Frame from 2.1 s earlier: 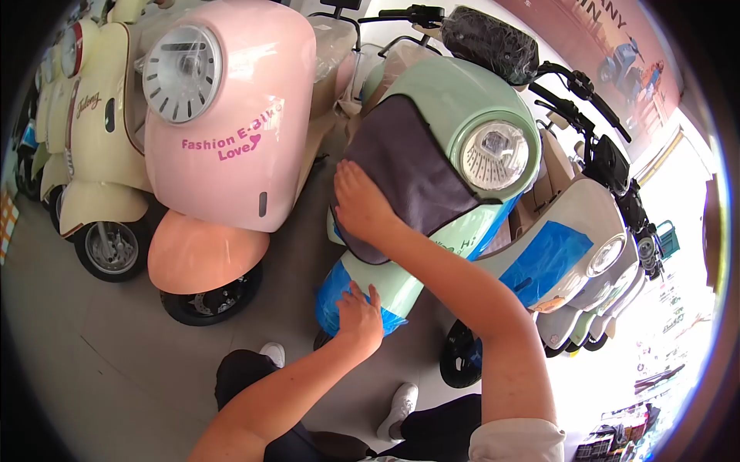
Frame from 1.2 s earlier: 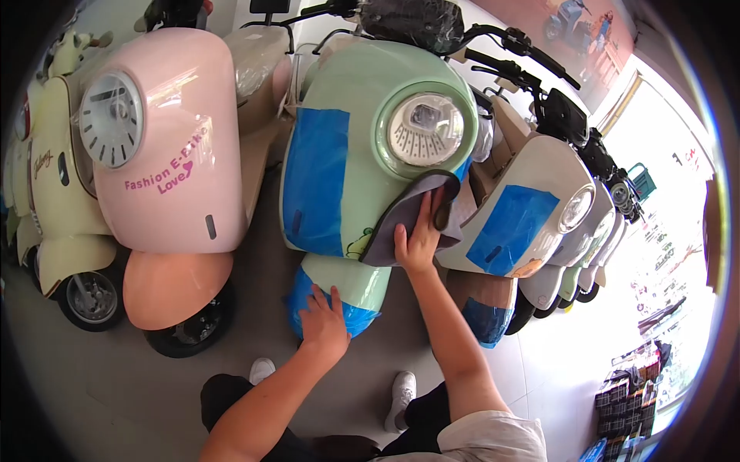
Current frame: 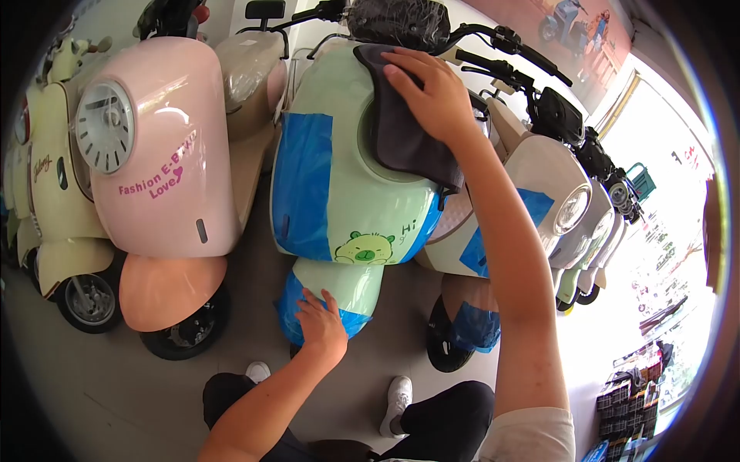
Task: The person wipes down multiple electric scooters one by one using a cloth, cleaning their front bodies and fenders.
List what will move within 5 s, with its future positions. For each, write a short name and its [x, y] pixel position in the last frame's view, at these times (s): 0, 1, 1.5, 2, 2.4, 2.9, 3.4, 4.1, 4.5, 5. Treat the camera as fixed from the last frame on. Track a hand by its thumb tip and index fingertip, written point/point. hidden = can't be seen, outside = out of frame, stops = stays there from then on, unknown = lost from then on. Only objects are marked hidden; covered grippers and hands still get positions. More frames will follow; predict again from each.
gray and yellow cleaning cloth: [410, 125] [453, 204] [391, 233] [385, 238] [372, 276] [364, 300] [381, 299] [332, 288] [316, 277] [299, 272]
left hand: [332, 329]/[321, 291] [335, 335]/[319, 292] [331, 329]/[322, 292] [346, 284]/[323, 262] [343, 312]/[329, 310] [322, 323]/[300, 314] [322, 337]/[299, 310] [318, 340]/[297, 333] [325, 345]/[304, 350] [328, 346]/[314, 345]
right hand: [386, 78]/[393, 58] [453, 156]/[445, 157] [398, 221]/[431, 206] [367, 244]/[385, 214] [350, 281]/[380, 261] [378, 275]/[376, 273] [390, 266]/[376, 264] [294, 286]/[303, 274] [285, 284]/[291, 280] [280, 288]/[283, 286]

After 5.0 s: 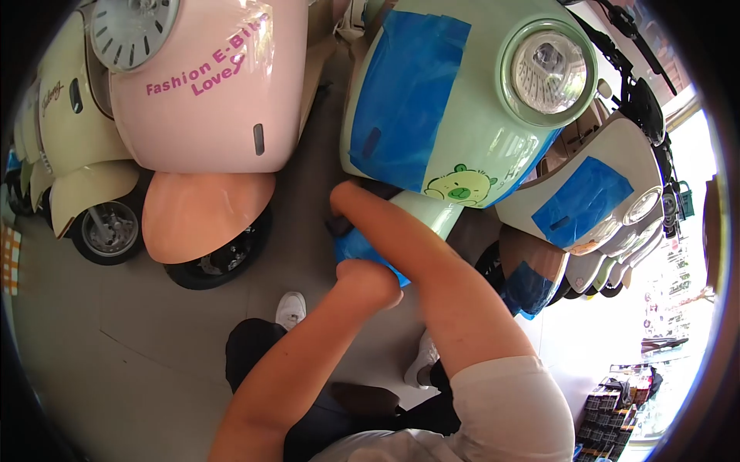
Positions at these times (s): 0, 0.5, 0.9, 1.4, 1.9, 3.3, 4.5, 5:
gray and yellow cleaning cloth: [361, 199] [377, 215] [411, 240] [411, 235] [436, 241] [405, 223] [451, 246] [452, 251]
left hand: [397, 292]/[377, 288] [415, 314]/[386, 314] [404, 279]/[385, 272] [408, 281]/[414, 240] [420, 280]/[408, 265] [384, 265]/[365, 263] [382, 276]/[360, 247] [380, 290]/[358, 242]
right hand: [337, 214]/[339, 212] [347, 249]/[345, 227] [395, 294]/[392, 264] [419, 246]/[446, 229] [430, 236]/[452, 222] [373, 244]/[372, 233] [458, 208]/[441, 201] [457, 213]/[439, 198]

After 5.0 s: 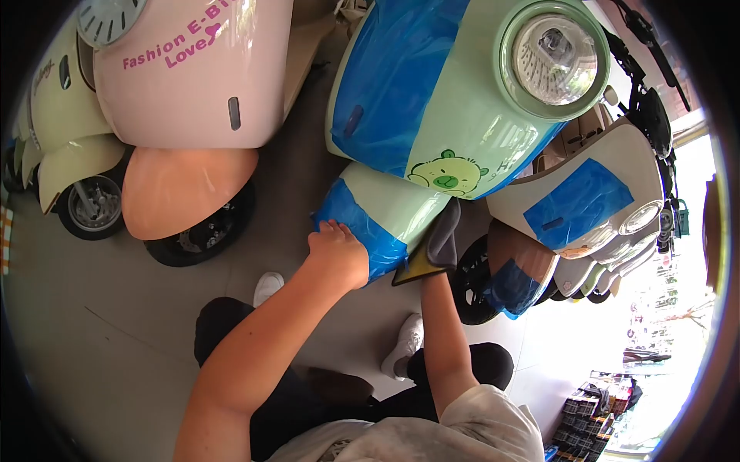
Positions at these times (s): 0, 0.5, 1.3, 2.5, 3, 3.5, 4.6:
gray and yellow cleaning cloth: [435, 243] [428, 227] [378, 210] [359, 202] [366, 215] [365, 232] [344, 272]
left hand: [355, 278]/[336, 226] [354, 280]/[336, 226] [355, 266]/[338, 259] [332, 252]/[327, 260] [335, 244]/[326, 237] [388, 253]/[373, 205] [324, 257]/[284, 187]
right hand: [444, 203]/[426, 185] [423, 214]/[430, 201] [354, 220]/[364, 196] [324, 219]/[330, 198] [344, 255]/[336, 222] [400, 285]/[401, 268] [382, 279]/[370, 268]

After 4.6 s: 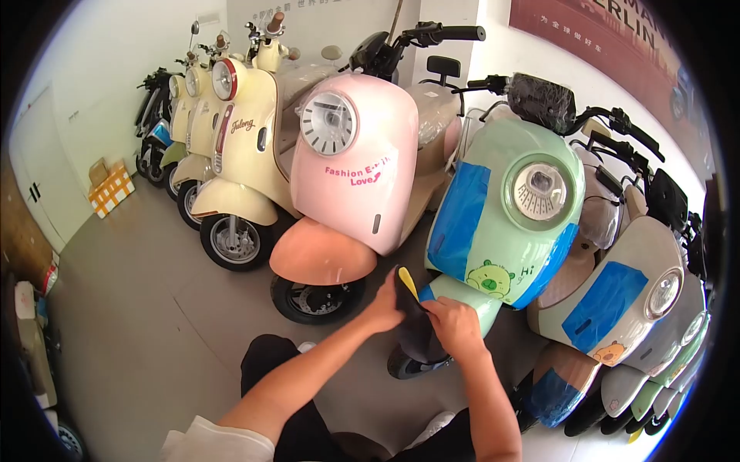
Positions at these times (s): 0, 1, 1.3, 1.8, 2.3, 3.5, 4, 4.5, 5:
gray and yellow cleaning cloth: [414, 314] [362, 233] [367, 221] [359, 216] [361, 120] [351, 107] [335, 109] [326, 153] [337, 130]
left hand: [404, 311]/[394, 266] [360, 231]/[361, 235] [359, 216]/[360, 216] [310, 206]/[309, 198] [316, 216]/[301, 186] [333, 213]/[293, 181] [331, 213]/[291, 181] [301, 222]/[273, 200] [285, 217]/[264, 200]
right hand: [433, 312]/[428, 304] [397, 214]/[395, 206] [392, 208]/[406, 208] [367, 204]/[395, 185] [347, 97]/[346, 74] [332, 81]/[332, 75] [314, 98]/[320, 94] [292, 170]/[300, 158] [311, 99]/[324, 81]

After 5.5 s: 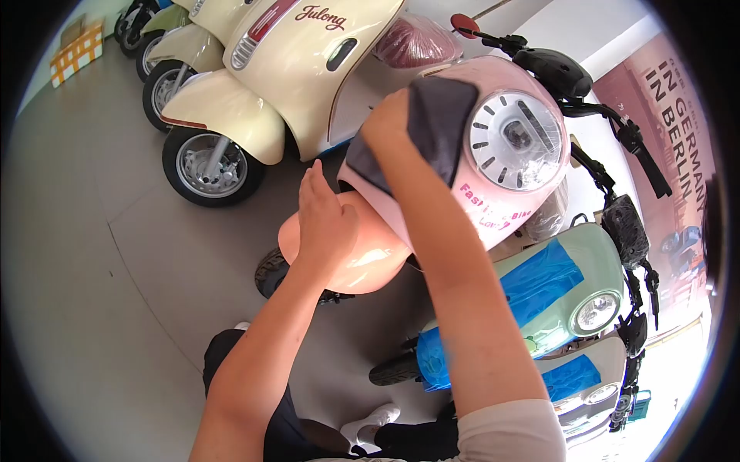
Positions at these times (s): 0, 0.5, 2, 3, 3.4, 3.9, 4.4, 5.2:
gray and yellow cleaning cloth: [422, 133] [417, 112] [478, 245] [552, 187] [456, 264] [475, 268] [543, 200] [448, 273]
left hand: [334, 206]/[314, 163] [327, 197]/[313, 159] [399, 215]/[387, 161] [432, 236]/[392, 165] [417, 236]/[382, 164] [427, 238]/[390, 167] [422, 237]/[387, 167] [408, 225]/[384, 165]
right hand: [372, 114]/[385, 102] [406, 101]/[414, 86] [464, 238]/[488, 215] [571, 157]/[579, 141] [465, 255]/[480, 249] [463, 245]/[488, 242] [570, 173]/[577, 166] [461, 250]/[465, 241]

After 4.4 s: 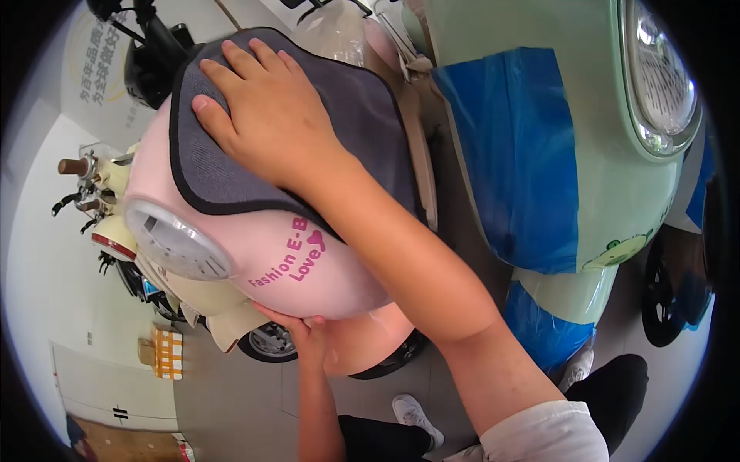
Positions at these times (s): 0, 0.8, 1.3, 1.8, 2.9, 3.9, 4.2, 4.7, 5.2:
gray and yellow cleaning cloth: [295, 133] [443, 252] [428, 280] [417, 315] [410, 309] [331, 320] [339, 320] [325, 329] [317, 330]
left hand: [317, 319]/[256, 299] [307, 316]/[252, 303] [298, 316]/[249, 299] [319, 314]/[260, 297] [340, 349]/[301, 320] [326, 368]/[299, 332] [294, 349]/[285, 329] [315, 328]/[308, 292] [321, 336]/[298, 301]
right hand: [206, 110]/[220, 58] [419, 222]/[423, 196] [412, 266]/[421, 249] [401, 293]/[409, 278] [398, 280]/[399, 262] [306, 320]/[312, 311] [315, 345]/[319, 339] [335, 366]/[337, 352] [392, 340]/[409, 319]

